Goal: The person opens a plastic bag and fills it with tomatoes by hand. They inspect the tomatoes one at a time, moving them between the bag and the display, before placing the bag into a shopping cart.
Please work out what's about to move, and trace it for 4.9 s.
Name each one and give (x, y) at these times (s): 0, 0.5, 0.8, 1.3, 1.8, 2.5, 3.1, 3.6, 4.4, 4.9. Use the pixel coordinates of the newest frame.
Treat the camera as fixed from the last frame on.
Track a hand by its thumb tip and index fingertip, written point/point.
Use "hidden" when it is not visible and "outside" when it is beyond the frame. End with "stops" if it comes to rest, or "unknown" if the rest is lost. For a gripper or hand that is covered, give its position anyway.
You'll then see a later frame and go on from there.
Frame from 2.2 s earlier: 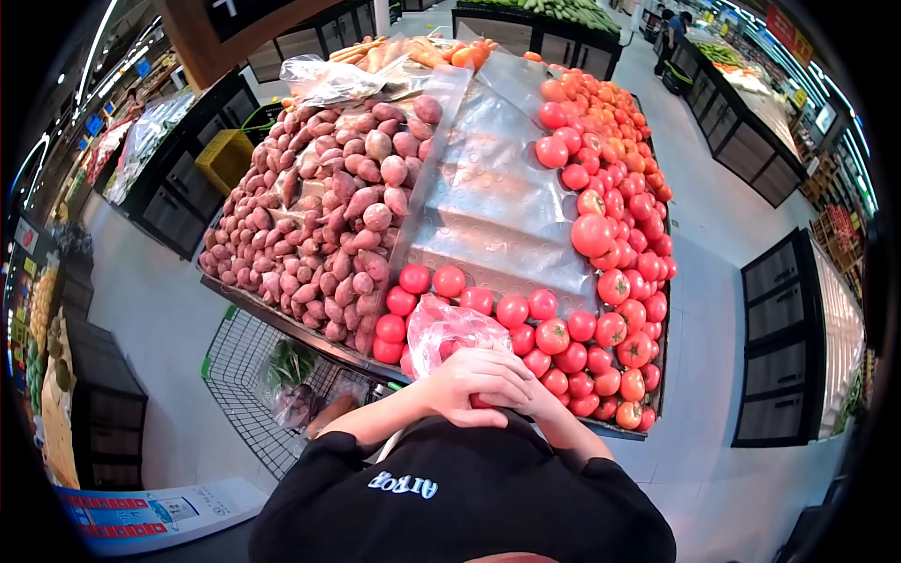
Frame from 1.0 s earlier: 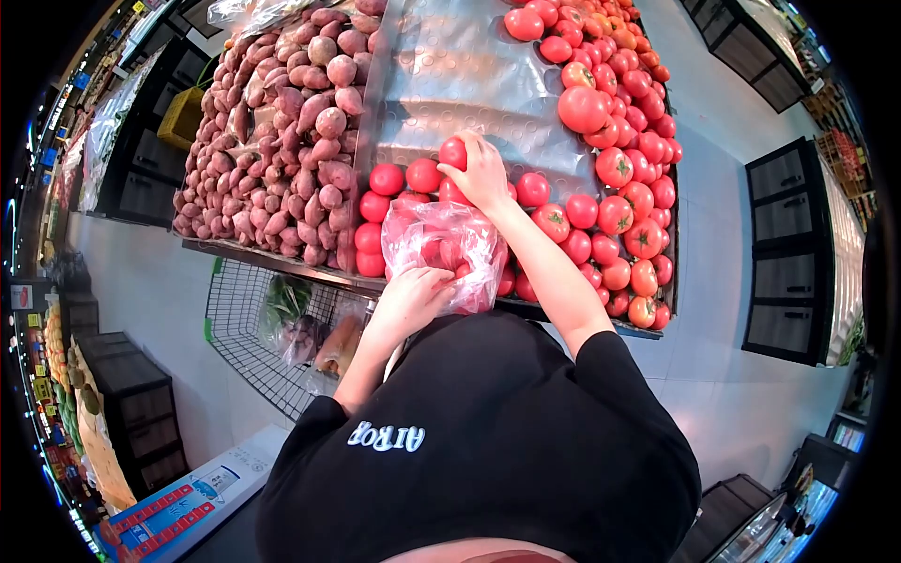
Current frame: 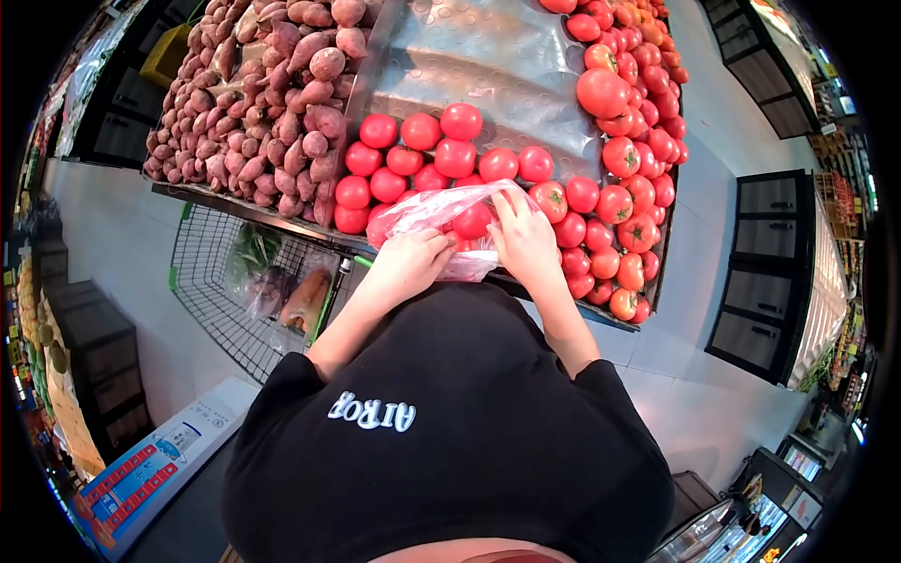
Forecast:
clear plastic bag of tomatoes: (443, 225) (443, 223) (439, 222) (437, 212) (453, 212) (458, 211) (448, 210) (460, 204) (459, 222) (455, 225)
red tomato: (473, 221) (464, 220) (470, 222) (472, 232) (478, 251) (490, 245) (492, 241) (461, 253) (561, 188) (587, 163)
left hand: (448, 258)/(445, 246) (445, 247)/(444, 207) (442, 251)/(440, 208) (466, 256)/(467, 200) (489, 281)/(482, 212) (491, 280)/(478, 205) (457, 276)/(466, 207) (482, 290)/(472, 217) (444, 235)/(449, 229) (443, 268)/(444, 260)
right hand: (490, 227)/(496, 198) (475, 243)/(473, 200) (475, 246)/(478, 202) (467, 264)/(481, 203) (513, 234)/(476, 214) (525, 220)/(488, 206) (469, 271)/(525, 210) (467, 277)/(477, 230) (542, 196)/(575, 165) (570, 165)/(606, 149)

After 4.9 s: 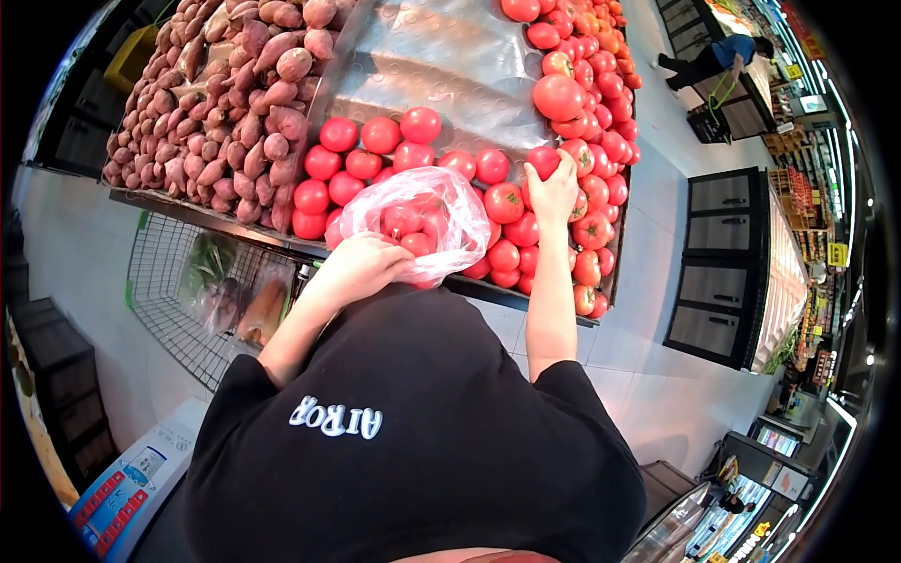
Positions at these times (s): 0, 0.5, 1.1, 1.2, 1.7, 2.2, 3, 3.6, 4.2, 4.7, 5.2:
clear plastic bag of tomatoes: (415, 225) (401, 227) (395, 246) (396, 245) (398, 244) (403, 246) (393, 235) (396, 233) (411, 232) (414, 231) (413, 245)
red tomato: hidden hidden (409, 265) (409, 265) (416, 266) (420, 269) (424, 241) (418, 242) (418, 250) (411, 257) (452, 250)
left hand: (405, 268)/(405, 260) (390, 274)/(378, 266) (365, 267)/(361, 253) (369, 266)/(368, 250) (376, 268)/(377, 249) (391, 279)/(405, 258) (436, 272)/(431, 207) (434, 281)/(427, 213) (435, 269)/(427, 227) (394, 223)/(414, 221) (398, 220)/(415, 229)
right hand: (527, 166)/(562, 150) (409, 253)/(409, 245) (407, 272)/(422, 256) (404, 274)/(419, 255) (409, 278)/(429, 261) (420, 294)/(429, 253) (430, 281)/(435, 223) (427, 276)/(441, 218) (426, 280)/(440, 223) (420, 287)/(431, 233) (470, 261)/(448, 228)

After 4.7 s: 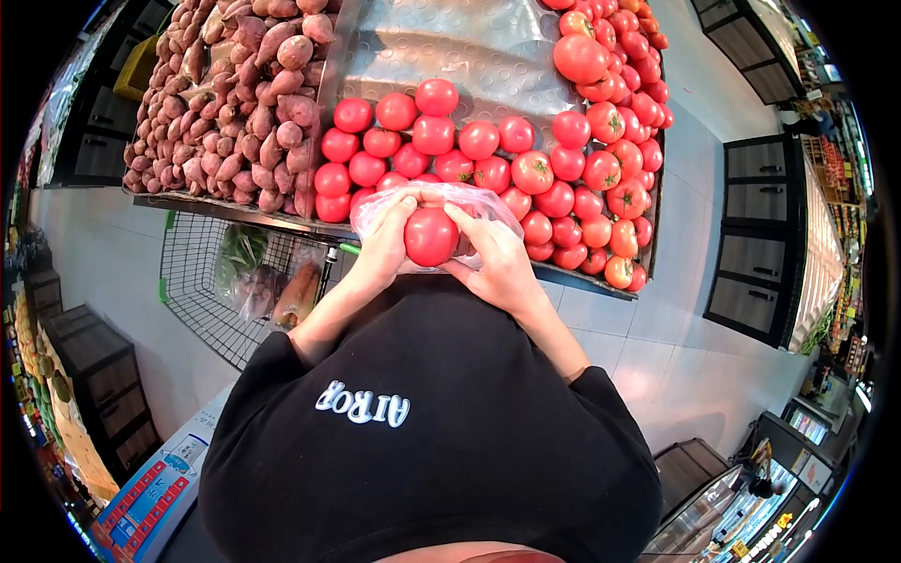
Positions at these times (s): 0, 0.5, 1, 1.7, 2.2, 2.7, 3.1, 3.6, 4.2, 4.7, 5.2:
clear plastic bag of tomatoes: (434, 208) (432, 224) (424, 221) (443, 235) (442, 235) (429, 236) (439, 234) (439, 237) (424, 229) (416, 226) (423, 223)
red tomato: (431, 236) (471, 227) (470, 234) (497, 201) (537, 105) stops
orange-red tomato: hidden hidden hidden (441, 228) (441, 228) (441, 228) (438, 226) (445, 229) (473, 224) (441, 248) (437, 250)
left hand: (412, 202)/(433, 198) (416, 199)/(435, 207) (461, 254)/(465, 199) (392, 193)/(404, 189) (395, 219)/(401, 212) (389, 223)/(380, 192) (405, 229)/(400, 190) (404, 230)/(404, 194) (439, 251)/(440, 216) (451, 288)/(451, 220) (408, 212)/(440, 212)
right hand: (444, 267)/(451, 210) (492, 238)/(469, 203) (515, 216)/(459, 216) (515, 196)/(502, 175) (521, 111)/(554, 87) (430, 209)/(433, 205) (439, 241)/(436, 212) (449, 248)/(446, 211) (481, 239)/(481, 191) (435, 276)/(467, 203) (426, 284)/(452, 208)

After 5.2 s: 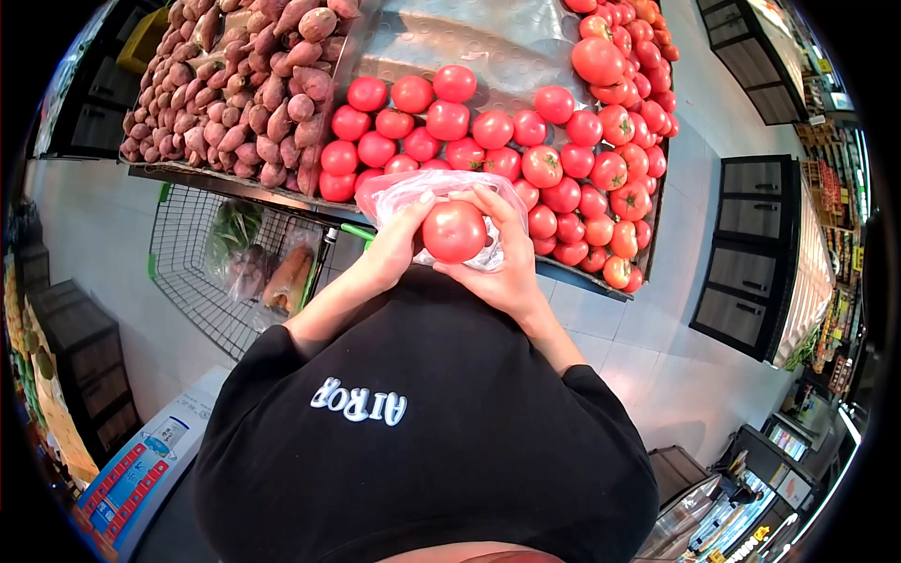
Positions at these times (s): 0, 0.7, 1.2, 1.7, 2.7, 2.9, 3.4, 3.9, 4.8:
orange-red tomato: (453, 231) (463, 217) (459, 218) (456, 230) (517, 119) (506, 90) stops
large red tomato: (420, 215) (420, 215) (420, 215) (420, 215) (420, 215) (420, 215) (420, 215) (416, 214) (470, 215)
left hand: (426, 191)/(456, 195) (453, 228)/(467, 218) (423, 185)/(457, 187) (431, 193)/(466, 196) (443, 224)/(450, 228) (435, 233)/(440, 233) (390, 205)/(391, 183) (397, 200)/(408, 179) (421, 214)/(435, 179)
right hand: (438, 265)/(473, 189) (453, 245)/(473, 191) (438, 246)/(489, 184) (427, 257)/(465, 183) (496, 129)/(524, 94) (490, 98)/(510, 67) (433, 201)/(438, 187) (412, 236)/(414, 194) (480, 227)/(467, 184)

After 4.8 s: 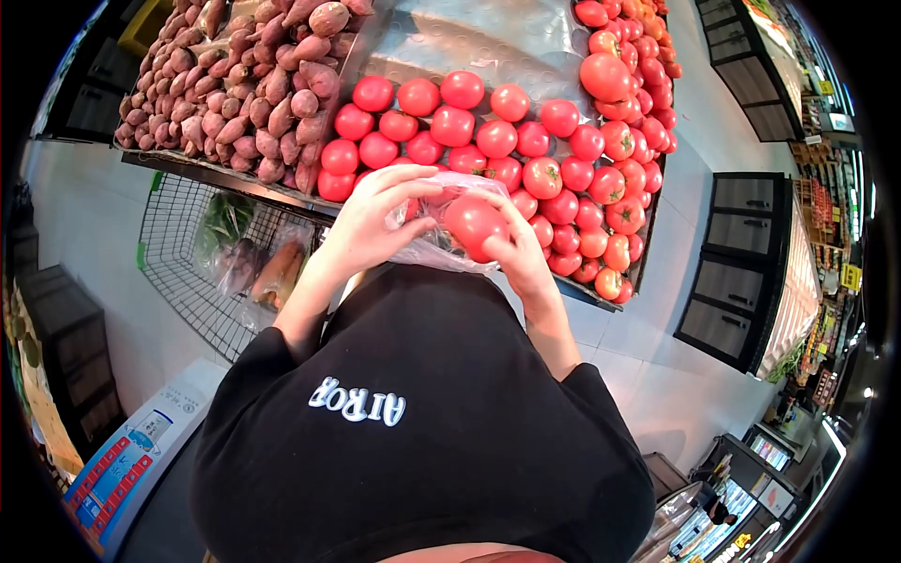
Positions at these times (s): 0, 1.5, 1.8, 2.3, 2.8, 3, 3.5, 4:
clear plastic bag of tomatoes: (443, 221) (432, 201) (428, 201) (441, 197) (451, 198) (451, 194) (460, 200) (438, 221)
large red tomato: (476, 227) (466, 222) (462, 218) (454, 237) (444, 254) (442, 247) (446, 231) (487, 224)
left hand: (427, 222)/(443, 188) (468, 263)/(463, 174) (470, 271)/(456, 175) (467, 291)/(471, 192) (442, 229)/(458, 224) (435, 202)/(452, 208) (413, 176)/(428, 170) (433, 192)/(423, 135)
right hand: (487, 240)/(473, 195) (456, 253)/(493, 184) (450, 257)/(506, 189) (437, 271)/(517, 188) (443, 270)/(483, 195) (445, 267)/(470, 199) (433, 266)/(464, 191) (538, 228)/(475, 191)

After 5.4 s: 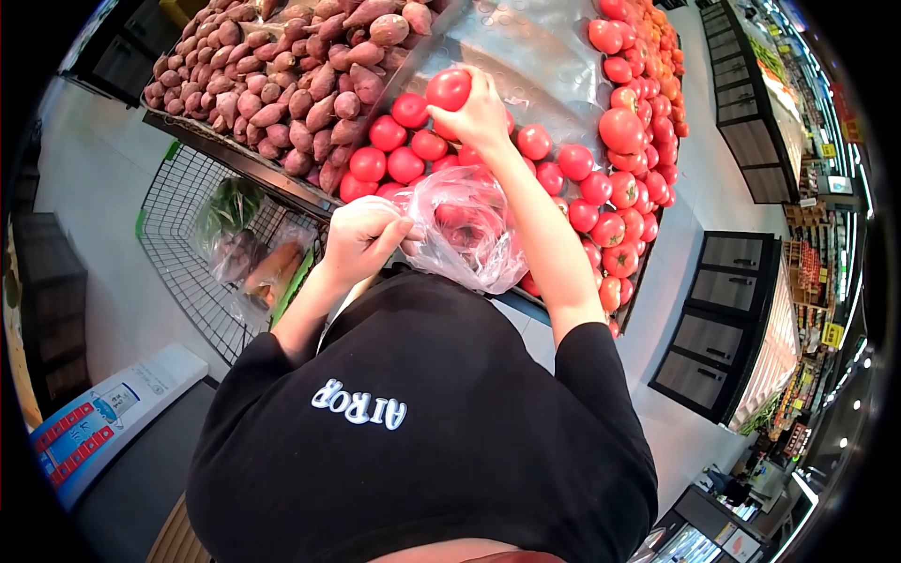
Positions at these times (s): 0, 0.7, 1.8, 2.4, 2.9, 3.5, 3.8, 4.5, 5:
clear plastic bag of tomatoes: (465, 228) (460, 227) (447, 220) (447, 224) (453, 226) (444, 212) (441, 212) (447, 206) (452, 216)
large red tomato: (450, 90) (433, 79) stops
red tomato: hidden hidden (431, 220) (423, 227) (456, 237) (498, 245) stops
left hand: (405, 214)/(412, 230) (412, 236)/(412, 239) (408, 203)/(414, 188) (421, 203)/(423, 188) (423, 209)/(432, 190) (498, 286)/(491, 212) (493, 287)/(491, 202) (484, 255)/(490, 209) (476, 219)/(480, 209)
right hand: (429, 110)/(466, 70) (455, 116)/(462, 93) (457, 242)/(447, 209) (429, 235)/(413, 212) (450, 256)/(451, 218) (473, 269)/(514, 215) (467, 272)/(513, 214) stops

